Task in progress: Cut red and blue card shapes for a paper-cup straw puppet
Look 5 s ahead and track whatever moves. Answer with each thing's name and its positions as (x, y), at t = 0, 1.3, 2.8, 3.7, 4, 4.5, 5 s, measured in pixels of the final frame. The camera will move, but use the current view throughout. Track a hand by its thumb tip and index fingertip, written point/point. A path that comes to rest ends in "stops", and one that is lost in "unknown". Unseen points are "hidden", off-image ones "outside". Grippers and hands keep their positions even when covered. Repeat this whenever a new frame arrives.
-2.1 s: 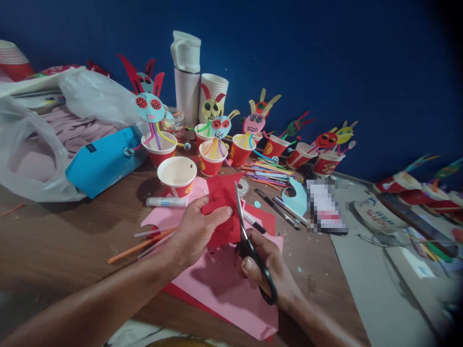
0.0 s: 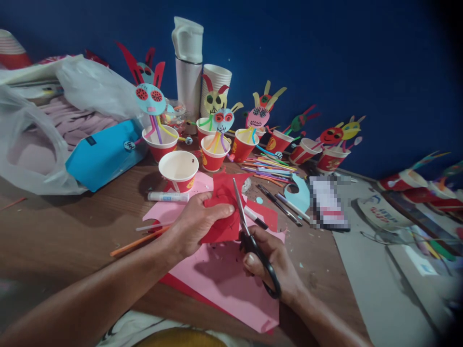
red card piece: (223, 208) (222, 212) (221, 215) (220, 218) stops
left hand: (234, 207)/(229, 206) (233, 210)/(231, 210) (235, 211)/(232, 211) (231, 217)/(228, 218) (230, 219)/(229, 218) (231, 212)/(231, 214) (230, 216)/(230, 217)

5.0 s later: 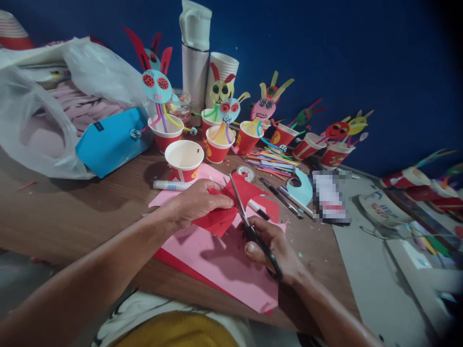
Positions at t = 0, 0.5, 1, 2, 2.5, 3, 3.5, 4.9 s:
red card piece: (224, 206) (223, 207) (223, 206) (224, 205) (224, 205) (223, 205) (223, 205) (227, 197)
left hand: (235, 203)/(234, 205) (233, 206)/(234, 206) (234, 203)/(234, 203) (233, 202)/(231, 207) (231, 202)/(233, 205) (231, 204)/(235, 204) (233, 202)/(235, 204) (225, 176)/(227, 179)
right hand: (244, 249)/(245, 238) (243, 252)/(243, 238) (243, 249)/(243, 237) (245, 250)/(243, 237) (244, 252)/(243, 238) (243, 251)/(242, 237) (242, 251)/(242, 236) (249, 240)/(248, 229)

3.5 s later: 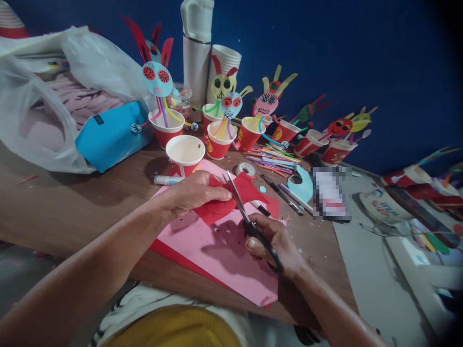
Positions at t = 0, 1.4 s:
red card piece: (224, 200) (228, 192)
left hand: (234, 197)/(236, 199) (227, 171)/(229, 174)
right hand: (243, 245)/(243, 231) (250, 234)/(248, 224)

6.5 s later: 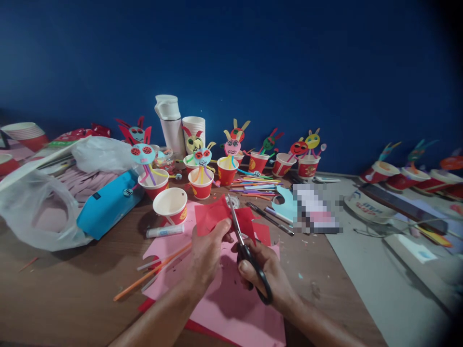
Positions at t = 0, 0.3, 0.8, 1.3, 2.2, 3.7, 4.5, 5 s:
right hand: (237, 264)/(235, 254) (237, 264)/(237, 254) (238, 264)/(238, 255) (236, 265)/(237, 255) (236, 269)/(235, 259) stops

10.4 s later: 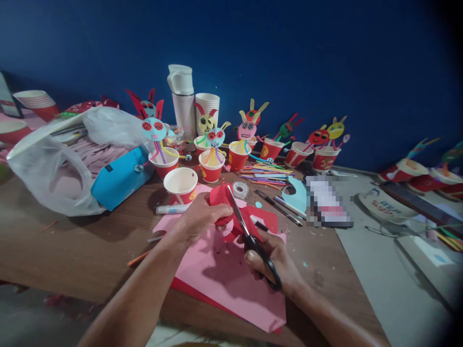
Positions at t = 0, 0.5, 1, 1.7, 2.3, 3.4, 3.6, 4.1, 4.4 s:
left hand: (232, 212)/(230, 218) (230, 212)/(224, 217) (236, 202)/(230, 205) (233, 207)/(227, 211) (231, 207)/(226, 209) (228, 207)/(222, 209) (228, 204)/(224, 207) (233, 207)/(228, 209) (232, 207)/(228, 209)
right hand: (242, 255)/(239, 245) (241, 256)/(241, 247) (247, 247)/(245, 240) (244, 258)/(244, 248) (243, 258)/(243, 248) (242, 256)/(240, 247) (242, 256)/(241, 247) (245, 259)/(241, 247) (246, 260)/(241, 248)

